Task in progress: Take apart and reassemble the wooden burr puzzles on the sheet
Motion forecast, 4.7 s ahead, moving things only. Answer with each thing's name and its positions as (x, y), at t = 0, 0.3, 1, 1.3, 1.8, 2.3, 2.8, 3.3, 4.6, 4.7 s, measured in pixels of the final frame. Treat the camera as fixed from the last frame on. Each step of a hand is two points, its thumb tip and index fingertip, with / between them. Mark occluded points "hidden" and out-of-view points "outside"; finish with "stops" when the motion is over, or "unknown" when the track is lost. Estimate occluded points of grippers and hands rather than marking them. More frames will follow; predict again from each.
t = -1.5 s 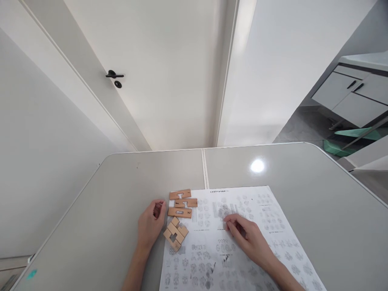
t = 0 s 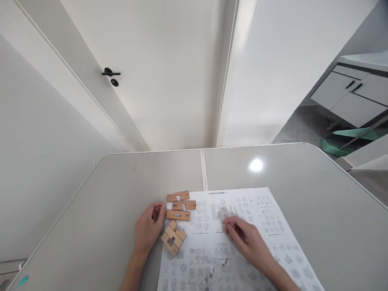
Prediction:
flat wooden slat with side notch: (178, 196) (178, 196) (178, 196) (178, 196) (178, 196) (178, 196) (184, 196) (188, 198) (211, 214) (211, 214)
flat wooden slat with side notch: (184, 205) (184, 205) (184, 205) (184, 205) (184, 205) (184, 205) (186, 206) (193, 205) (213, 224) (213, 224)
flat wooden slat with closed slot: (178, 215) (178, 215) (178, 215) (178, 215) (178, 215) (178, 215) (181, 216) (188, 215) (209, 234) (209, 234)
notched light wooden bar: (174, 237) (174, 237) (174, 237) (174, 237) (174, 237) (174, 237) (174, 237) (174, 237) (175, 230) (173, 226)
notched light wooden bar: (178, 230) (178, 230) (178, 230) (178, 230) (178, 230) (178, 230) (178, 230) (178, 230) (178, 225) (178, 221)
left hand: (163, 208)/(162, 209) (163, 208)/(162, 209) (164, 207)/(163, 209) (163, 207)/(163, 209) (163, 208)/(163, 209) (168, 207)/(168, 207) (178, 221)/(185, 195) (187, 220)/(194, 196) (185, 225)/(183, 209) (183, 221)/(182, 206)
right hand: (229, 226)/(225, 230) (229, 226)/(225, 230) (229, 226)/(225, 230) (230, 225)/(225, 229) (230, 226)/(225, 230) (230, 227)/(225, 230) (231, 227)/(225, 230) (231, 228)/(225, 231) (223, 242)/(218, 228) (224, 242)/(218, 229)

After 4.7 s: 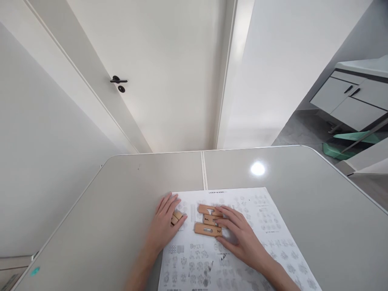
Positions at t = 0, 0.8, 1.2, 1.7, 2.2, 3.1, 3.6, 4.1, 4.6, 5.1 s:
flat wooden slat with side notch: (212, 220) (218, 222) (218, 221) (219, 221) (222, 218) (223, 220) (220, 224) (221, 221) (222, 229) (223, 268)
flat wooden slat with closed slot: (208, 230) (211, 231) (210, 231) (208, 231) (207, 233) (202, 216) (204, 215) (206, 215) (208, 222) (207, 251)
left hand: (183, 216)/(182, 202) (206, 213)/(211, 206) (201, 220)/(204, 214) (210, 233)/(206, 227) (211, 236)/(205, 236) (200, 217)/(208, 217) (204, 218)/(212, 216) (205, 220)/(206, 204) (208, 233)/(208, 211) (209, 272)/(207, 240)
right hand: (221, 236)/(215, 223) (225, 226)/(223, 218) (225, 226)/(222, 223) (225, 225)/(223, 224) (230, 220)/(228, 223) (231, 223)/(223, 219) (225, 228)/(218, 224) (226, 226)/(221, 224) (226, 236)/(221, 237) (228, 288)/(221, 283)

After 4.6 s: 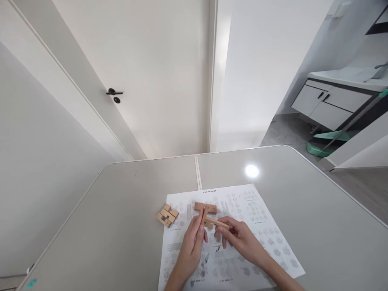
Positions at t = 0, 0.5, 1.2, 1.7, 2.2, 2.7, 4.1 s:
flat wooden slat with side notch: (216, 223) (218, 262) (223, 272) (226, 278) (226, 281) (214, 278) (212, 245)
flat wooden slat with closed slot: (203, 218) (203, 247) (209, 257) (212, 262) (213, 267) (224, 278) (223, 264)
left hand: (203, 226)/(202, 207) (204, 260)/(203, 235) (210, 269)/(209, 244) (213, 274)/(213, 254) (214, 278)/(216, 264) (220, 282)/(221, 286) (215, 249)/(219, 250)
right hand: (219, 227)/(215, 230) (221, 270)/(216, 270) (225, 285)/(219, 282) outside/(221, 283) outside/(222, 288) outside/(226, 288) (231, 282)/(226, 261)

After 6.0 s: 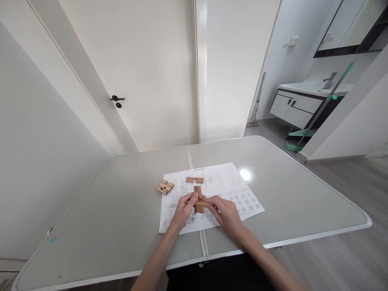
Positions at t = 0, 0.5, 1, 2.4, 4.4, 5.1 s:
flat wooden slat with side notch: (195, 179) (195, 179) (195, 179) (202, 195) (205, 202) (202, 197)
flat wooden slat with side notch: (199, 197) (199, 198) (191, 192) (196, 199) (203, 208) (206, 201)
flat wooden slat with closed slot: (202, 203) (203, 203) (195, 193) (194, 194) (200, 200) (203, 196)
left hand: (198, 195)/(205, 199) (198, 194)/(202, 202) (188, 188)/(194, 190) (192, 189)/(198, 192) (200, 202)/(201, 185) (204, 201)/(200, 184)
right hand: (209, 205)/(203, 203) (208, 205)/(203, 203) (205, 188)/(203, 183) (212, 191)/(206, 193) (205, 199)/(203, 199) (209, 194)/(206, 195)

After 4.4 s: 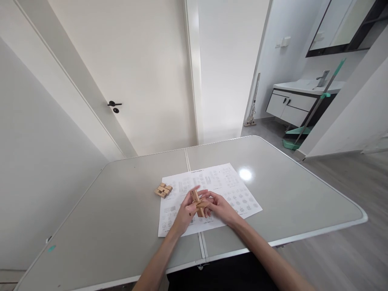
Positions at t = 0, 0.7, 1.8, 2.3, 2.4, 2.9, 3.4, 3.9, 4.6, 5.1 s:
flat wooden slat with side notch: (203, 204) (200, 198) (227, 167) stops
flat wooden slat with side notch: (201, 209) (204, 202) (227, 167) stops
flat wooden slat with closed slot: (198, 202) (201, 197) (228, 166) stops
notched light wooden bar: (161, 193) (161, 193) (161, 193) (161, 193) (161, 193) (163, 192) (167, 192) (205, 216) (200, 212) (203, 193)
notched light wooden bar: (164, 190) (164, 190) (164, 190) (164, 190) (164, 190) (165, 189) (170, 189) (209, 214) stops
notched light wooden bar: (167, 187) (167, 187) (167, 187) (167, 187) (167, 187) (168, 187) (173, 187) (213, 212) (214, 213) (218, 203)
left hand: (199, 204)/(199, 186) (202, 202)/(199, 185) (198, 196)/(200, 193) (190, 195)/(191, 193) (179, 191)/(178, 186) (172, 189)/(162, 181) (178, 192)/(171, 182) (218, 228)/(216, 204) (208, 230)/(207, 205) (207, 203)/(202, 185)
right hand: (203, 201)/(201, 201) (207, 196)/(205, 197) (232, 173)/(234, 169) (223, 209)/(220, 206) (223, 211)/(220, 209) (223, 211)/(220, 211) (223, 210)/(220, 211) (223, 210)/(219, 210) (216, 225)/(216, 217) (220, 211)/(219, 209)

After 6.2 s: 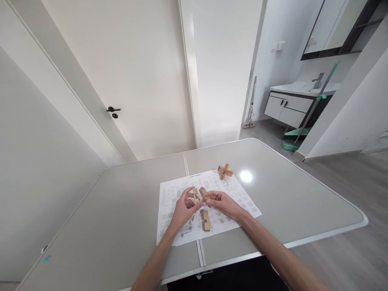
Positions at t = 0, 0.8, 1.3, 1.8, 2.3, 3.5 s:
left hand: (202, 203)/(195, 188) (206, 209)/(195, 186) (197, 199)/(201, 196) (190, 193)/(192, 187) (201, 202)/(203, 192) (202, 204)/(198, 191)
right hand: (207, 201)/(203, 198) (204, 203)/(202, 200) (201, 205)/(201, 202) (208, 192)/(206, 191) (206, 193)/(203, 189) (205, 198)/(204, 196)

